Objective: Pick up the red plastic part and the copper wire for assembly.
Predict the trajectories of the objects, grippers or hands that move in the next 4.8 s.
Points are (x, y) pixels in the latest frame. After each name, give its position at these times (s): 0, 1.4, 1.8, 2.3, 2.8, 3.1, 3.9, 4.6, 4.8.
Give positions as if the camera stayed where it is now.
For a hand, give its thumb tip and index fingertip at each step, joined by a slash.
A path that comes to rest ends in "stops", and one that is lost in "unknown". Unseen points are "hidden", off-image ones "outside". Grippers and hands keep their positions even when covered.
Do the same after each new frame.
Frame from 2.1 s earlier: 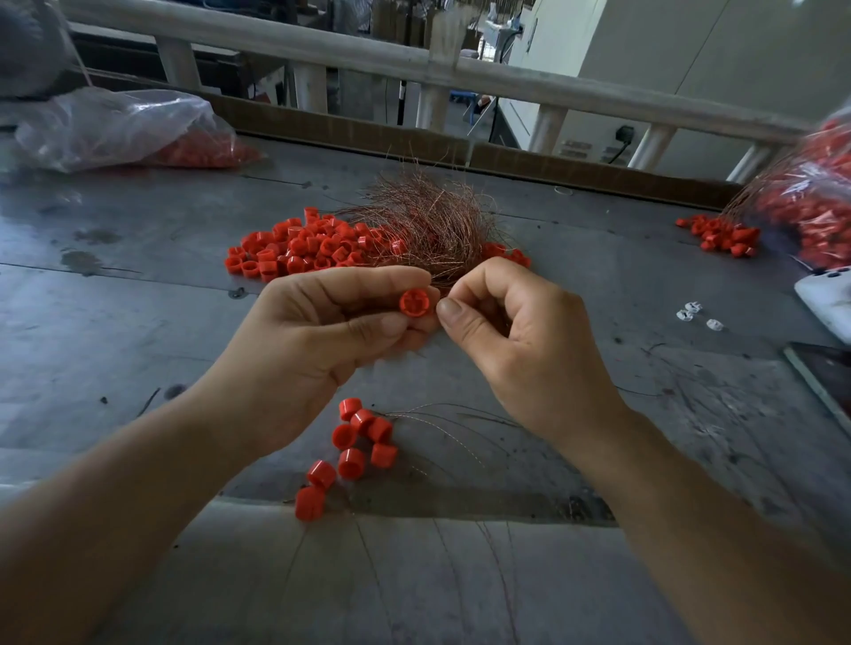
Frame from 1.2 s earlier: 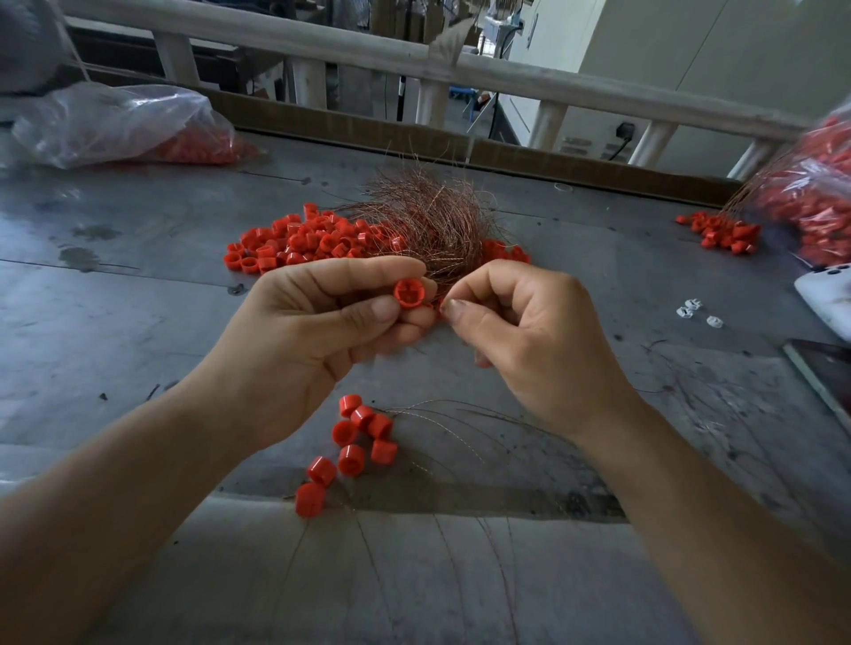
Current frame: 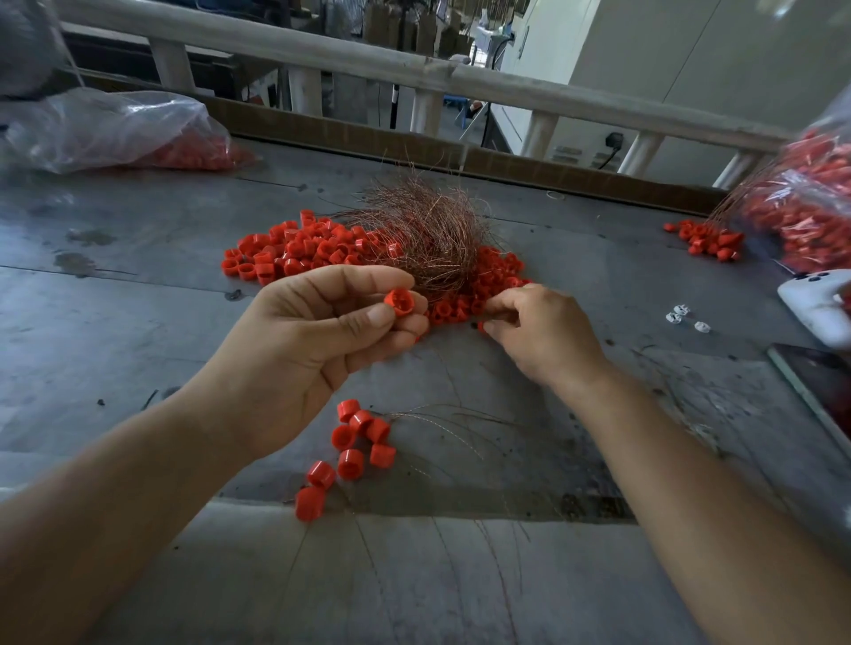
red plastic cap: (399, 302) (406, 325) (407, 332) (411, 337) (410, 345) (416, 357) hidden hidden hidden
thin copper wire: hidden (425, 383) (418, 392) (422, 398) (422, 406) (426, 426) (439, 437) (438, 330) (427, 352)
small red plastic insert: (481, 327) (426, 319) (419, 331) (418, 337) (416, 345) hidden hidden hidden hidden
left hand: (388, 329)/(417, 292) (403, 347)/(429, 323) (406, 350)/(436, 322) (408, 358)/(426, 326) (404, 366)/(441, 336) (404, 378)/(434, 329) (437, 366)/(435, 298) (414, 351)/(403, 323) (405, 385)/(395, 361)
right hand: (482, 316)/(478, 302) (410, 344)/(411, 302) (403, 356)/(405, 316) (400, 358)/(405, 323) (399, 359)/(398, 318) (393, 377)/(377, 319) (383, 363)/(394, 356) (439, 334)/(446, 339) (425, 356)/(432, 361)

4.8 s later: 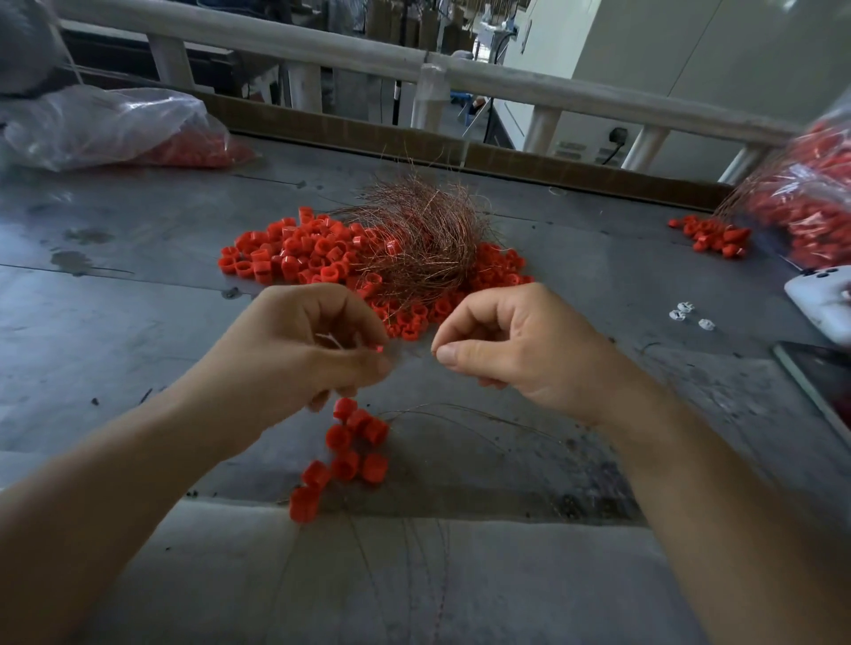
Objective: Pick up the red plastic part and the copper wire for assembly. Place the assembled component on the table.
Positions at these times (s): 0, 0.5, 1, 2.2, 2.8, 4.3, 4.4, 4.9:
red plastic cap: hidden (352, 397) (371, 400) stops
thin copper wire: (423, 351) (469, 459) (476, 474) stops
red plastic cap: hidden hidden hidden hidden hidden (385, 305) (383, 299) (402, 314)
thin copper wire: hidden hidden hidden hidden hidden (435, 294) (435, 292) (420, 315)
left hand: (402, 385)/(392, 360) (349, 342)/(330, 359) (311, 305)/(332, 231) (316, 310)/(324, 298) (352, 324)/(364, 294) (390, 334)/(413, 296) (388, 323)/(404, 290) (397, 358)/(425, 298)
right hand: (423, 355)/(429, 360) (400, 408)/(405, 408) (406, 367)/(422, 379) (412, 365)/(426, 378) (440, 322)/(430, 298) (440, 291)/(433, 284) (441, 293)/(434, 289) (417, 319)/(413, 319)

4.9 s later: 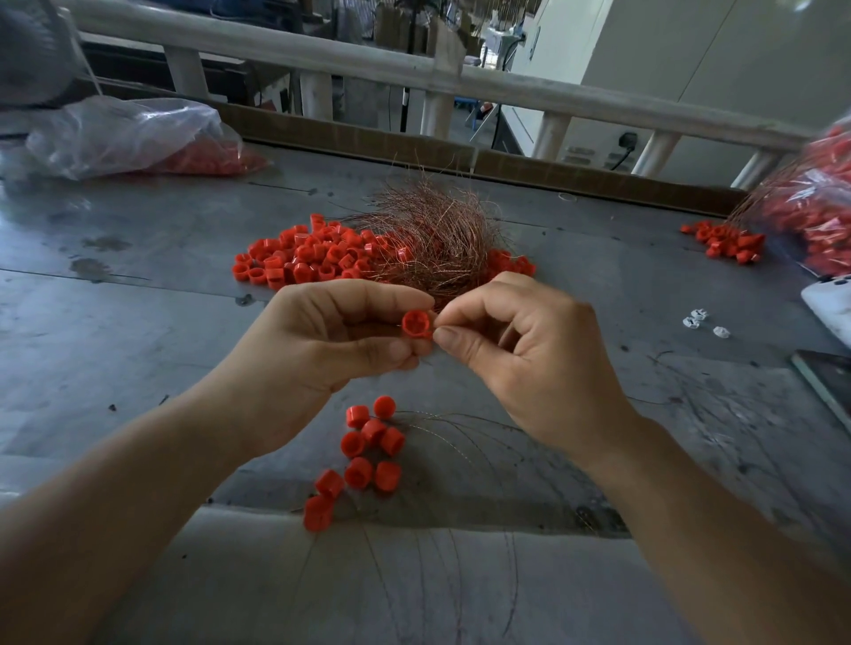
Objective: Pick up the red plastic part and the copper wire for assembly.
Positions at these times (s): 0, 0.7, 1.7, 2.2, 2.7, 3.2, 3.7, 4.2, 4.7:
red plastic cap: (418, 323) (422, 328) (422, 332) (388, 287) (399, 303) (410, 326) (411, 330) stops
thin copper wire: (433, 323) (436, 329) (445, 346) (448, 358) (450, 370) (452, 383) (452, 384) (444, 388) (435, 396)
small red plastic insert: hidden hidden hidden hidden (418, 364) (455, 309) (454, 313) (445, 314) (425, 331)
left hand: (412, 367)/(440, 307) (400, 352)/(441, 304) (405, 359)/(438, 327) (371, 312)/(399, 276) (381, 326)/(410, 292) (398, 345)/(427, 321) (397, 353)/(433, 326) (400, 353)/(435, 326) (411, 358)/(435, 326)
right hand: (431, 327)/(427, 327) (428, 332)/(427, 334) (423, 356)/(457, 335) (412, 358)/(383, 323) (410, 362)/(414, 361) (465, 332)/(442, 297) (458, 314)/(440, 301) (450, 331)/(427, 294) (410, 353)/(411, 318)

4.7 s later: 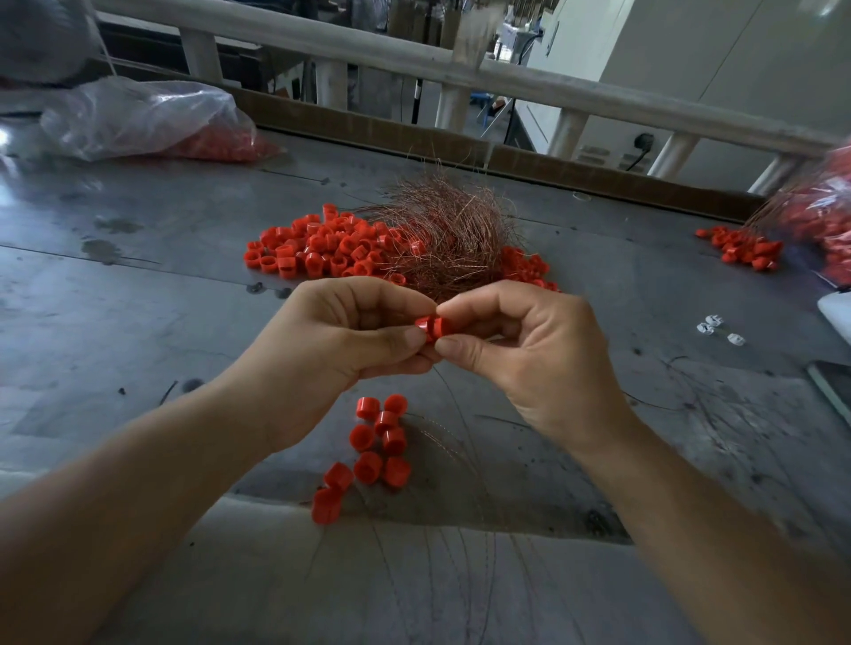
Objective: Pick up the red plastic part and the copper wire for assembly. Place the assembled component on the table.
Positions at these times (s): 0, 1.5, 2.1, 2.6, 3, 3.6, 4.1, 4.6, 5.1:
red plastic cap: (425, 328) (427, 347) (439, 350) (447, 358) (448, 360) (406, 285) (374, 420) stops
thin copper wire: (451, 394) (455, 411) (464, 422) (480, 427) (469, 388) (451, 327) (428, 419) (473, 468) hidden
small red plastic insert: (440, 327) (434, 347) hidden hidden hidden hidden hidden hidden hidden
left hand: (428, 354)/(453, 322) (418, 368)/(447, 349) (426, 376)/(456, 319) (464, 403)/(460, 272) (487, 399)/(483, 261) (395, 305)/(431, 279) (320, 254)/(349, 238) (359, 313)/(373, 274) (360, 319)/(363, 312)
right hand: (424, 348)/(427, 312) (418, 364)/(424, 339) (419, 366)/(407, 300) (427, 363)/(425, 355) (430, 363)/(423, 361) (448, 330)/(446, 331) (425, 404)/(427, 403) (423, 388)/(441, 388) (428, 359)/(429, 330)

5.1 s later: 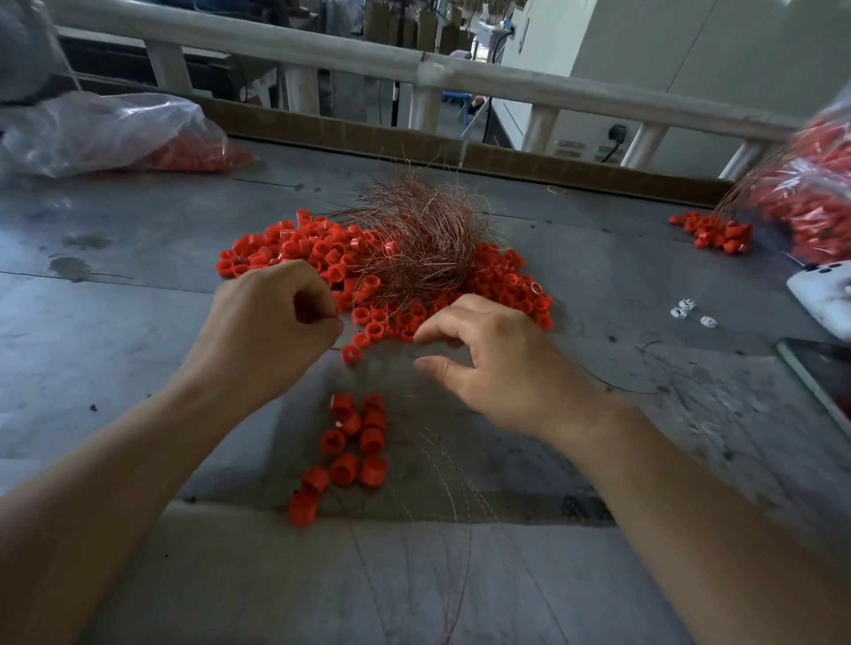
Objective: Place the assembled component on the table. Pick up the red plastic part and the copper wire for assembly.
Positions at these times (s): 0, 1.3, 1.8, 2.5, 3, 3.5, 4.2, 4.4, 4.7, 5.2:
red plastic cap: hidden (361, 321) (372, 308) (383, 325) (403, 316) (396, 313) (389, 312) (369, 287) (378, 295) (386, 306)
thin copper wire: hidden (401, 339) (433, 297) (402, 330) (421, 316) (417, 315) (412, 339) hidden hidden hidden
left hand: (336, 321)/(336, 314) (401, 343)/(410, 310) (379, 332)/(408, 284) (401, 359)/(401, 314) (381, 345)/(418, 282) (392, 336)/(410, 291) (374, 340)/(406, 310) (353, 314)/(382, 283) (362, 314)/(389, 283) (372, 332)/(401, 300)
right hand: (403, 357)/(404, 329) (406, 340)/(413, 321) (447, 290)/(443, 288) (408, 329)/(407, 328) (420, 317)/(416, 319) (420, 317)/(414, 325) (397, 334)/(415, 328) (415, 340)/(392, 333) (365, 379)/(329, 348) (413, 356)/(403, 342)

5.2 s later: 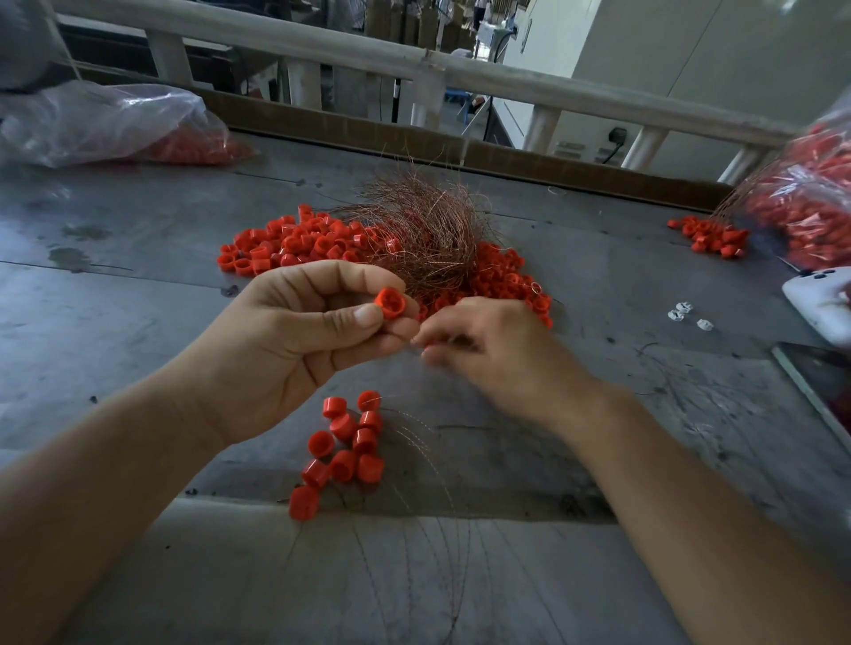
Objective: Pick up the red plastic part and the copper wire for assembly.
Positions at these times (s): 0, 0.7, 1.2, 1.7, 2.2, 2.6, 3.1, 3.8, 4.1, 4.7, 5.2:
red plastic cap: (390, 303) (400, 325) (396, 324) (398, 328) (396, 339) (397, 334) (403, 348) (408, 335) (411, 330) (372, 344) (347, 412)
thin copper wire: hidden (421, 380) (420, 382) (420, 388) (420, 397) (422, 393) hidden hidden hidden (416, 329) (391, 403)
small red plastic insert: hidden (421, 316) (410, 323) (407, 328) (404, 338) (405, 333) hidden hidden hidden hidden hidden
left hand: (376, 328)/(405, 298) (391, 349)/(424, 326) (390, 346)/(419, 320) (394, 350)/(416, 317) (392, 357)/(425, 335) (390, 356)/(426, 320) (414, 362)/(421, 314) (418, 377)/(434, 299) (418, 354)/(427, 285) (363, 284)/(360, 285) (310, 294)/(320, 253)
right hand: (414, 353)/(404, 339) (420, 336)/(407, 302) (404, 341)/(398, 306) (404, 340)/(398, 312) (397, 349)/(397, 322) (397, 343)/(400, 318) (384, 356)/(365, 328) (386, 367)/(390, 368) (388, 346)/(388, 311) (417, 327)/(413, 332) (389, 391)/(399, 399)

